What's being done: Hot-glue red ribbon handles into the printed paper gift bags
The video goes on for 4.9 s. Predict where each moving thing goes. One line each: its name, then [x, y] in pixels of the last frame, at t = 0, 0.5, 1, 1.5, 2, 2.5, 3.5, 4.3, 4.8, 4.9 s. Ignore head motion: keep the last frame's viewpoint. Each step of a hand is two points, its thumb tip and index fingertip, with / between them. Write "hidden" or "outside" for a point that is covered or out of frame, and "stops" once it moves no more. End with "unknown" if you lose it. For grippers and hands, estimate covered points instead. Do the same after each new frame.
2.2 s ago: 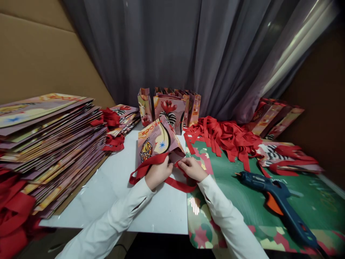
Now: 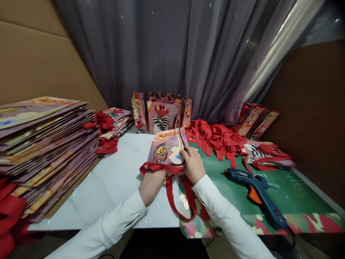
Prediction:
butterfly print paper gift bag: [169, 149] [173, 151] [173, 154] [178, 153] stops
red ribbon handle: [183, 217] [182, 220] [182, 220] [175, 212] [174, 207] [181, 221] stops
left hand: [164, 175]/[166, 175] [162, 191]/[173, 185] [156, 195]/[172, 187] [157, 194]/[172, 186] [159, 194]/[172, 186] [158, 194]/[173, 185] stops
right hand: [184, 161]/[180, 152] [188, 169]/[185, 153] [179, 146]/[180, 147] [176, 194]/[173, 189] [179, 218]/[171, 214] [186, 202]/[186, 187] [191, 183]/[187, 175] [253, 194]/[267, 201] [257, 200]/[262, 197] [253, 203]/[263, 204]

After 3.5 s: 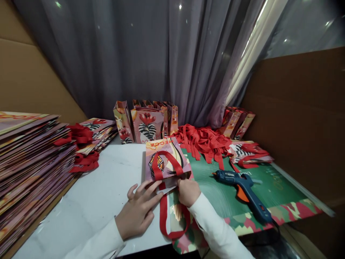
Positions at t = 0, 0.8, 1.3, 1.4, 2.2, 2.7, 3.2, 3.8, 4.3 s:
blue hot glue gun: [244, 184] [242, 182] [248, 181] [245, 182] [184, 183] [184, 183] [185, 182] [191, 182] [198, 181]
left hand: [147, 209]/[164, 196] [147, 209]/[166, 194] [148, 210]/[165, 196] [147, 210]/[165, 196] [147, 212]/[167, 195] [148, 212]/[168, 193] [148, 213]/[168, 195] [146, 218]/[167, 197] [146, 218]/[167, 196]
right hand: [182, 192]/[177, 184] [240, 193]/[254, 198] [244, 198]/[249, 195] [241, 202]/[250, 202] [192, 201]/[186, 186] [192, 201]/[185, 193] [194, 199]/[192, 197] [200, 200]/[197, 193] [208, 196]/[198, 187]

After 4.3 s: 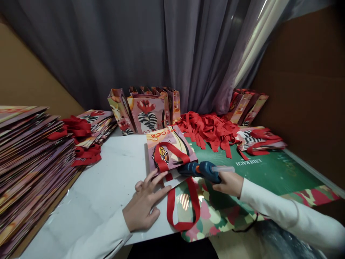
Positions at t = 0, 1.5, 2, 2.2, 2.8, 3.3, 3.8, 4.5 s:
blue hot glue gun: [204, 170] [203, 174] [226, 174] [206, 175] [187, 171] [193, 169] [200, 167] [207, 163]
right hand: [215, 185]/[205, 176] [224, 186]/[214, 181] [225, 195]/[216, 175] [209, 191]/[206, 181] [196, 186]/[188, 175] [203, 183]/[200, 177] [210, 180]/[206, 172] [218, 173]/[218, 171]

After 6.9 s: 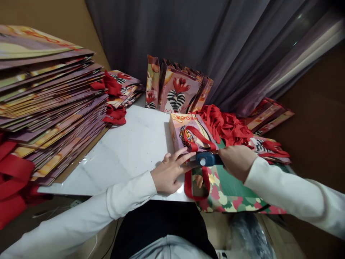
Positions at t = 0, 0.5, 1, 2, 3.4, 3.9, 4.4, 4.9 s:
blue hot glue gun: [210, 159] [240, 166] [245, 165] [230, 162] [259, 170] stops
left hand: [177, 181]/[196, 166] [175, 181]/[191, 169] [175, 182]/[192, 169] [174, 181]/[191, 169] [176, 168]/[190, 164] [175, 166]/[190, 163] stops
right hand: [224, 160]/[224, 161] [247, 174]/[245, 175] [241, 180]/[235, 166] [231, 175]/[228, 168] [251, 177]/[257, 185] [207, 160]/[208, 158] [287, 174]/[281, 180] [240, 240]/[233, 240]

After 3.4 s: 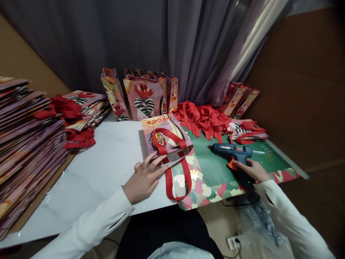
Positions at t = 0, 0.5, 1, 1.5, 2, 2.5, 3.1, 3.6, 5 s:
left hand: [155, 176]/[168, 167] [154, 174]/[168, 166] [153, 173]/[167, 166] [154, 173]/[168, 165] [154, 173]/[168, 164] [153, 173]/[167, 165] [154, 173]/[167, 165] [157, 171]/[167, 164] [168, 174]/[169, 166]
right hand: [234, 162]/[240, 168] [187, 158]/[189, 155] [253, 152]/[252, 159] [233, 226]/[228, 228] [198, 165]/[192, 161] [180, 157]/[179, 160] [231, 182]/[235, 200] unknown

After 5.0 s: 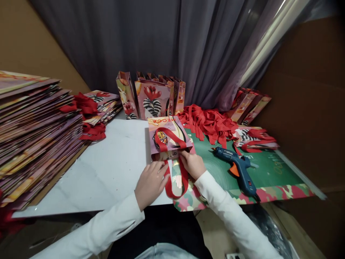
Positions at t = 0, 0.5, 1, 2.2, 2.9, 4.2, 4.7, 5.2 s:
left hand: [167, 173]/[169, 165] [167, 174]/[166, 165] [170, 161]/[171, 157] [170, 160]/[170, 158] [204, 194]/[206, 185] [254, 221]/[253, 223] [243, 211]/[245, 217] [246, 207]/[244, 215]
right hand: [181, 156]/[179, 152] [183, 161]/[180, 155] [177, 160]/[174, 157] [220, 235]/[224, 226] [274, 225]/[234, 208] [324, 253]/[280, 220] outside/[252, 218] [268, 226]/[260, 205]

